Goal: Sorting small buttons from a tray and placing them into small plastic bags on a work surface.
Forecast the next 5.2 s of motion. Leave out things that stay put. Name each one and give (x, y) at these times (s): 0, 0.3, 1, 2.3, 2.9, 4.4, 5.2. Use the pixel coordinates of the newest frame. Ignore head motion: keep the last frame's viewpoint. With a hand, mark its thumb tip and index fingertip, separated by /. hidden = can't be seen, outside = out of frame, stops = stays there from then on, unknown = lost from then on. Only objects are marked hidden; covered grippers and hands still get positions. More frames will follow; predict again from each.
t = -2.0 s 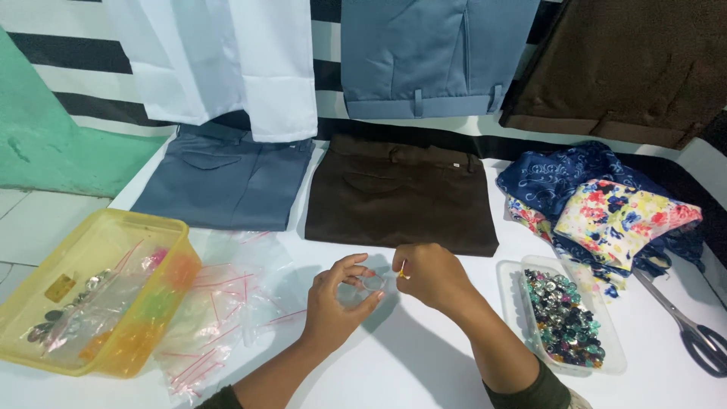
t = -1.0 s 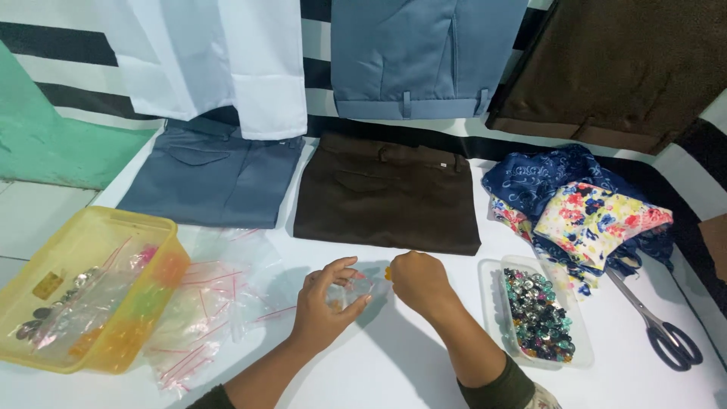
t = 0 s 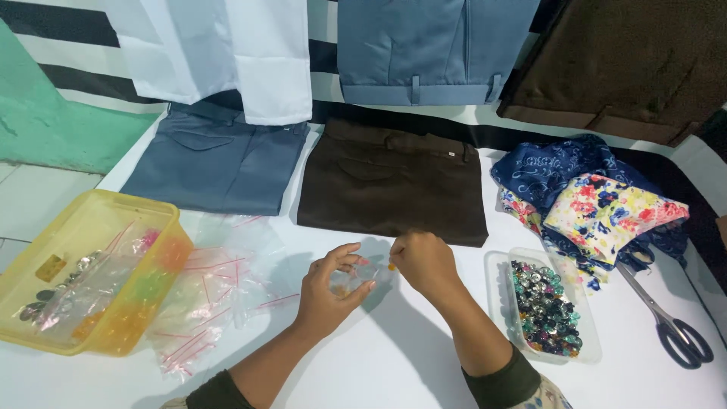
left hand: (372, 285)/(358, 250) (372, 285)/(359, 249) (373, 284)/(358, 248) (374, 284)/(354, 239) (375, 285)/(355, 240) (376, 285)/(356, 240) (367, 285)/(349, 234)
right hand: (409, 258)/(398, 269) (397, 264)/(398, 266) (385, 257)/(386, 248) (378, 259)/(374, 247) (405, 265)/(406, 258) (405, 274)/(406, 270) (370, 276)/(369, 281)

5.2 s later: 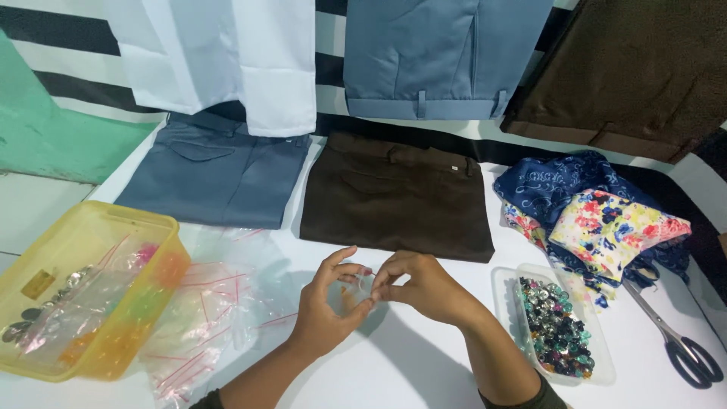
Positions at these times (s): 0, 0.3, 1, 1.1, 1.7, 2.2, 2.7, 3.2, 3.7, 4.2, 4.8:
small clear zip bag: (357, 292) (362, 295) (350, 292) (337, 285) (141, 303) (38, 330) (56, 342) hidden hidden hidden hidden
left hand: (372, 303)/(355, 250) (356, 279)/(346, 247) (339, 269)/(342, 271) (324, 264)/(326, 264) (99, 295)/(98, 291) outside (28, 344)/(16, 325) (84, 287)/(84, 266) (422, 310)/(430, 295) (526, 303)/(528, 298) (529, 304)/(522, 305)
right hand: (375, 294)/(374, 298) (375, 282)/(371, 277) (349, 277)/(346, 260) (334, 295)/(328, 281) (159, 299)/(164, 294) (75, 327)/(61, 303) (70, 339)/(85, 344) (191, 305)/(188, 317) (475, 295)/(469, 285) (571, 301)/(562, 290) (564, 306)/(555, 298)

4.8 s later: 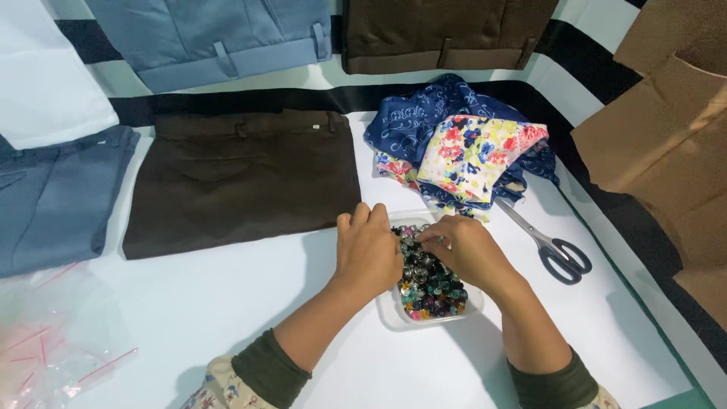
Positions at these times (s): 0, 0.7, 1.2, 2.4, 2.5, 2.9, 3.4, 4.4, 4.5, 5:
left hand: (396, 254)/(389, 258) (407, 241)/(406, 241) (399, 232)/(405, 225) (266, 274)/(266, 272) (261, 275)/(265, 273) (260, 272)/(262, 271) (325, 273)/(332, 259) (388, 248)/(391, 248) (389, 247)/(392, 247) (393, 237)/(387, 232)
right hand: (428, 246)/(421, 240) (422, 248)/(416, 239) (409, 257)/(407, 246) (291, 292)/(288, 288) (289, 284)/(285, 282) (279, 283)/(273, 278) (397, 237)/(389, 222) (408, 260)/(410, 250) (409, 258)/(409, 248) (416, 240)/(419, 229)

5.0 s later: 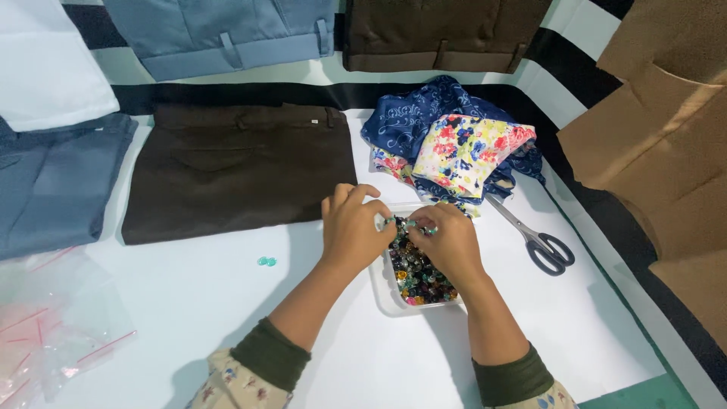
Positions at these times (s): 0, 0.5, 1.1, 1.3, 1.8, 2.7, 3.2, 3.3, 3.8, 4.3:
teal button: (389, 222) (244, 262) (261, 272) stops
teal button: (411, 225) (339, 238) (272, 272) stops
left hand: (389, 226)/(384, 221) (240, 268)/(237, 267) (254, 277)/(252, 277) (254, 275)/(251, 277) (272, 279)/(263, 276) (404, 252)/(404, 243) (420, 276)/(420, 262) (417, 274)/(418, 266) (417, 272)/(407, 274) (424, 279)/(420, 275)
right hand: (411, 230)/(413, 220) (344, 242)/(339, 238) (275, 281)/(275, 270) (277, 281)/(276, 272) (332, 248)/(327, 234) (425, 249)/(415, 235) (442, 260)/(433, 249) (439, 270)/(430, 259) (440, 272)/(434, 266) (434, 285)/(428, 270)

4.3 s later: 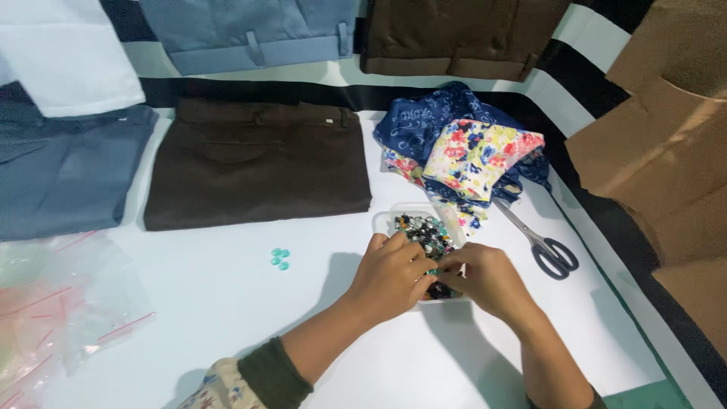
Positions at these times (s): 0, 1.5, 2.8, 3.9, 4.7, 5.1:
left hand: (432, 273)/(428, 270) (266, 280)/(265, 267) (424, 243)/(427, 237) stops
right hand: (441, 280)/(437, 265) (289, 277)/(289, 270) (449, 241)/(439, 231) (438, 249)/(436, 240) (440, 236)/(438, 226) (446, 227)/(444, 217)

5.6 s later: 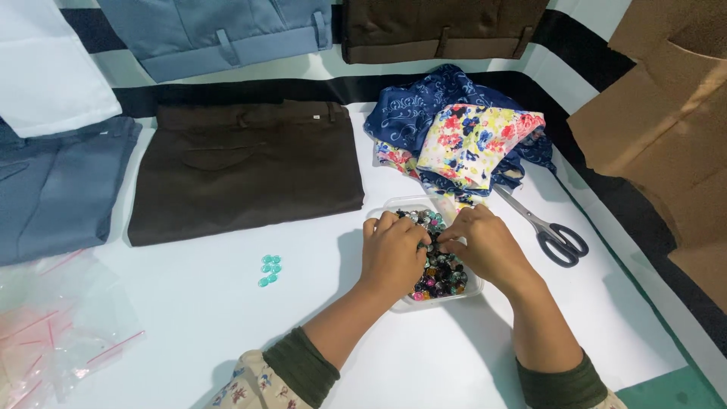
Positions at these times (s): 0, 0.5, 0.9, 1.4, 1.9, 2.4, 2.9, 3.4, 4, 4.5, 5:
small clear zip bag: (102, 328) (102, 328) (102, 328) (102, 328) (102, 328) (110, 340) (97, 349) (126, 259) (176, 240) (187, 251) (201, 257)
teal button: hidden hidden (327, 283) (265, 287) (256, 292) (246, 297) stops
teal button: hidden hidden hidden (276, 286) (266, 291) (253, 297) stops
left hand: (420, 248)/(425, 246) (427, 247)/(431, 245) (320, 281)/(325, 286) (276, 296)/(259, 287) (256, 298)/(247, 281) (107, 387)/(115, 325) (100, 354)/(108, 329) (129, 257)/(136, 257) (191, 247)/(172, 256) (180, 253)/(179, 273) (226, 265)/(188, 231)
right hand: (446, 249)/(443, 241) (439, 252)/(439, 237) (339, 293)/(351, 298) (281, 288)/(282, 278) (248, 300)/(251, 294) (128, 364)/(107, 339) (141, 333)/(104, 332) (142, 255)/(121, 232) (170, 245)/(175, 238) (191, 249)/(194, 249) (212, 242)/(217, 239)

